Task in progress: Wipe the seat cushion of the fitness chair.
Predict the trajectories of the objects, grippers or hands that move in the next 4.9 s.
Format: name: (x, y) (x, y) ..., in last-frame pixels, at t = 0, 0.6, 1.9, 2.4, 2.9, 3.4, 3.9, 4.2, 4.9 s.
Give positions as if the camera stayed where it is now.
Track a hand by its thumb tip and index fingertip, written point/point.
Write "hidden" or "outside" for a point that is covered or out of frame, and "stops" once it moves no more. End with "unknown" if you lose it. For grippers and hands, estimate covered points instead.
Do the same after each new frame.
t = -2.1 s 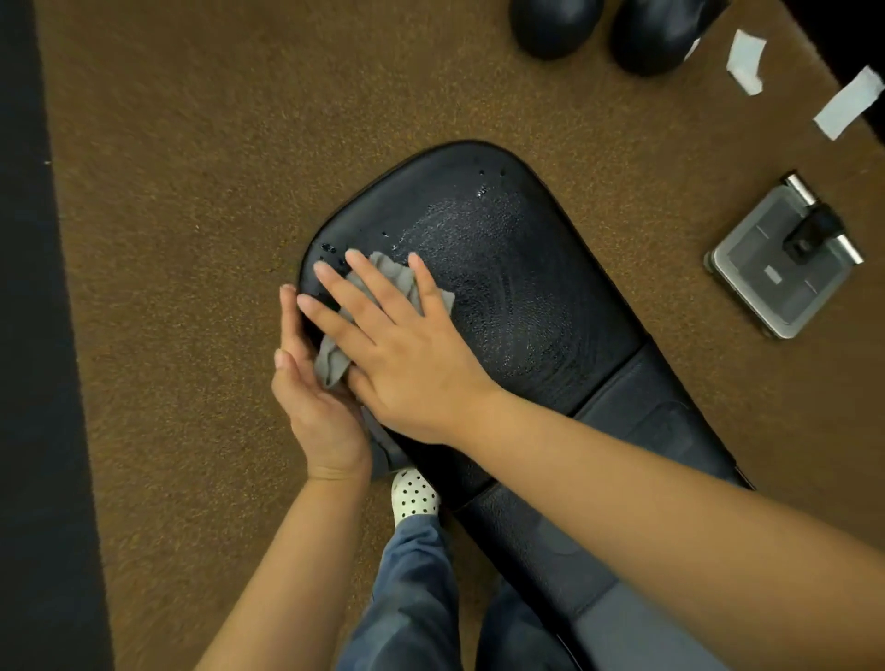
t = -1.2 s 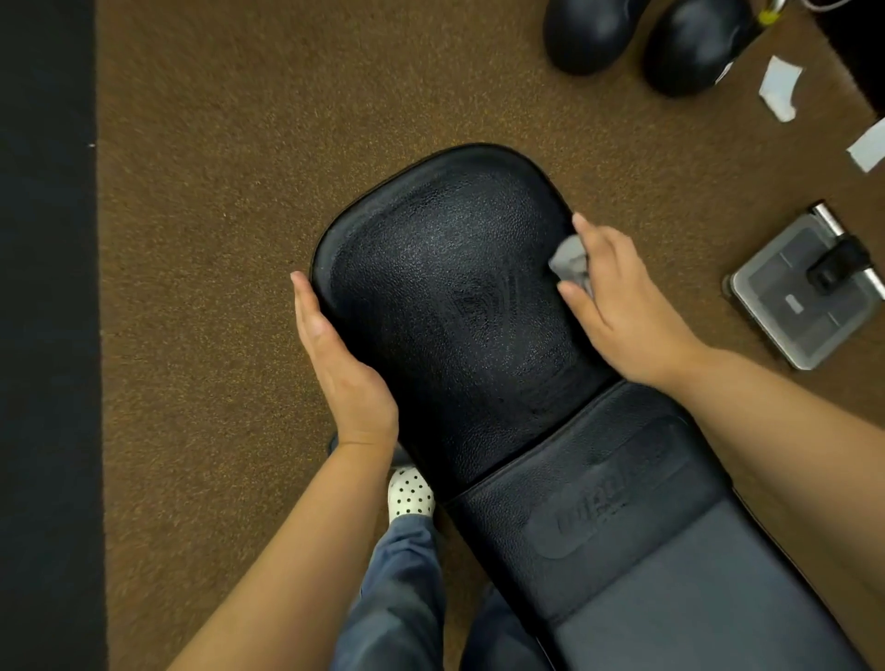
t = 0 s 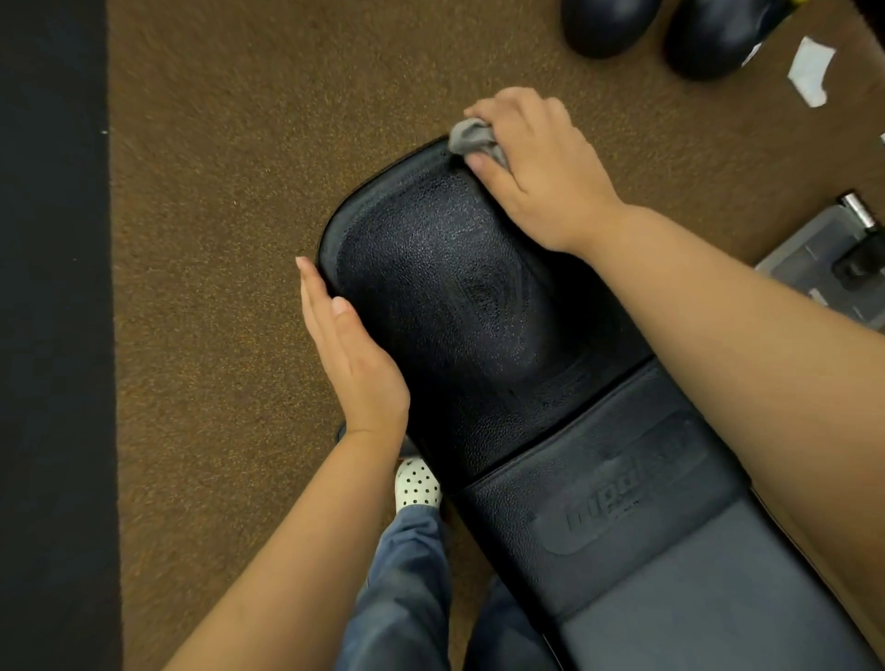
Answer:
grey towel: (484, 140) (602, 286) (611, 297) (540, 193) (487, 147) (600, 293) (457, 390) (394, 355) (396, 225)
left hand: (334, 306)/(301, 268) (335, 302)/(296, 266) (340, 297)/(298, 263) (344, 298)/(300, 265) (343, 296)/(295, 261) (342, 297)/(296, 261) (324, 302)/(303, 264) (407, 415)/(389, 340) (421, 218)/(379, 149)
right hand: (470, 152)/(472, 109) (579, 322)/(574, 259) (609, 330)/(596, 267) (533, 221)/(523, 162) (494, 169)/(477, 117) (577, 339)/(559, 282) (433, 443)/(404, 373) (393, 403)/(387, 291) (633, 258)/(626, 204)

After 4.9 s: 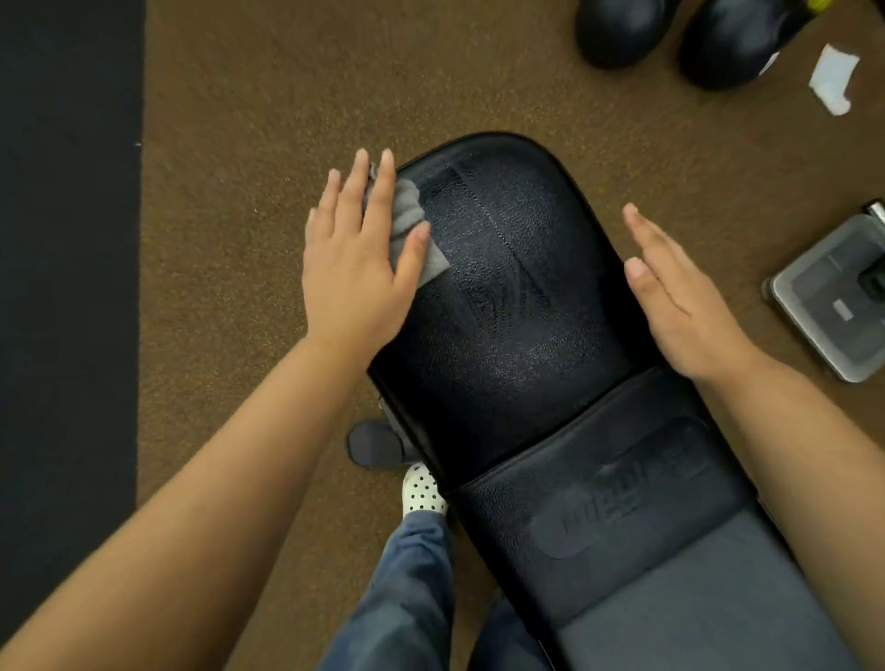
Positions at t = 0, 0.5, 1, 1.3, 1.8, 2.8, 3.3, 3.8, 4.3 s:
grey towel: (398, 228) (497, 183) (411, 362) (423, 368) (432, 167) (440, 406) (406, 315) (403, 221) (409, 228)
left hand: (421, 221)/(383, 157) (519, 181)/(520, 117) (432, 364)/(387, 317) (438, 363)/(391, 319) (460, 144)/(433, 92) (454, 408)/(417, 364) (422, 311)/(386, 265) (431, 207)/(407, 151) (441, 229)/(424, 175)
right hand: (629, 261)/(625, 209) (625, 297)/(617, 238) (618, 299)/(618, 234) (612, 305)/(621, 231) (613, 299)/(623, 233) (606, 302)/(615, 235) (611, 301)/(616, 235) (608, 311)/(630, 245) (587, 331)/(617, 256)

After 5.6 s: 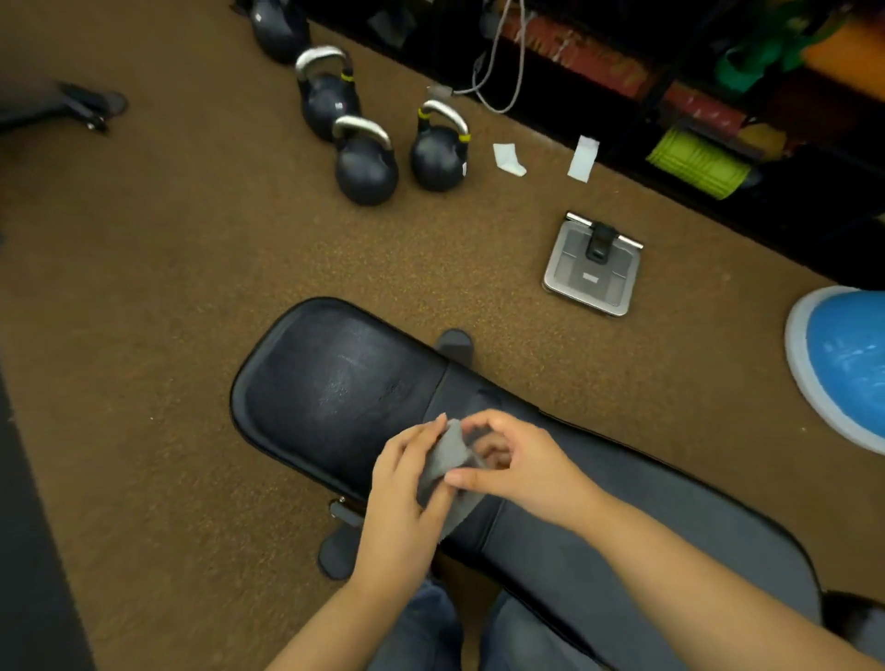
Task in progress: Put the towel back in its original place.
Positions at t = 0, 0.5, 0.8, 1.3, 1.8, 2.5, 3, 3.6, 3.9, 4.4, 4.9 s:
grey towel: (451, 473) (611, 511) (736, 537) outside outside outside outside outside outside outside outside
left hand: (456, 470)/(447, 416) (603, 526)/(632, 423) (728, 552)/(686, 451) outside outside outside outside outside outside outside outside
right hand: (444, 481)/(451, 436) (614, 495)/(590, 454) (764, 539)/(753, 467) outside outside outside outside outside outside outside outside

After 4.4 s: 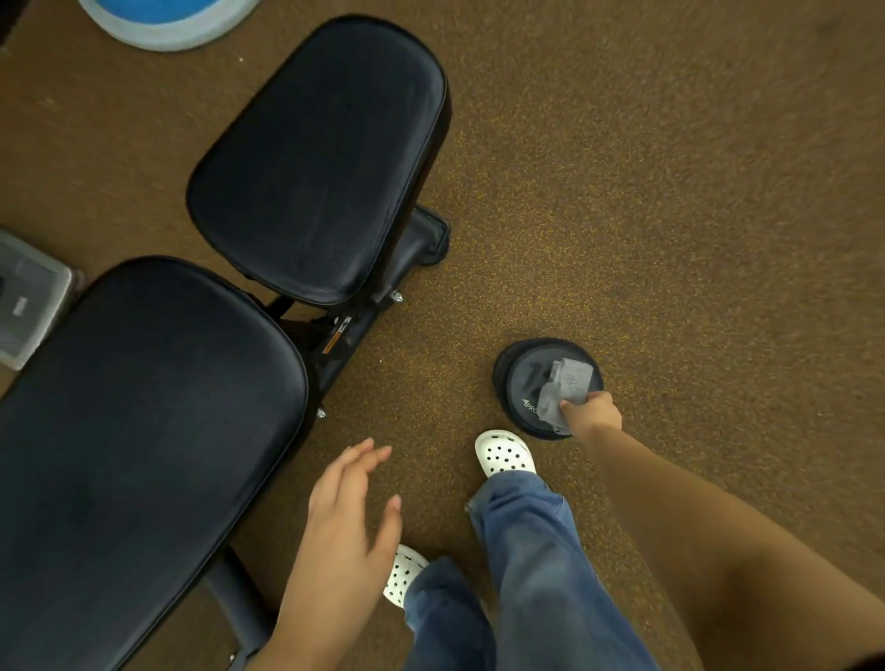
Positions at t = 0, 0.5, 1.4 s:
left hand: (400, 500)/(398, 451) (352, 544)/(341, 491) (310, 591)/(308, 536)
right hand: (565, 402)/(588, 400) (571, 410)/(591, 394) (563, 399)/(570, 396)

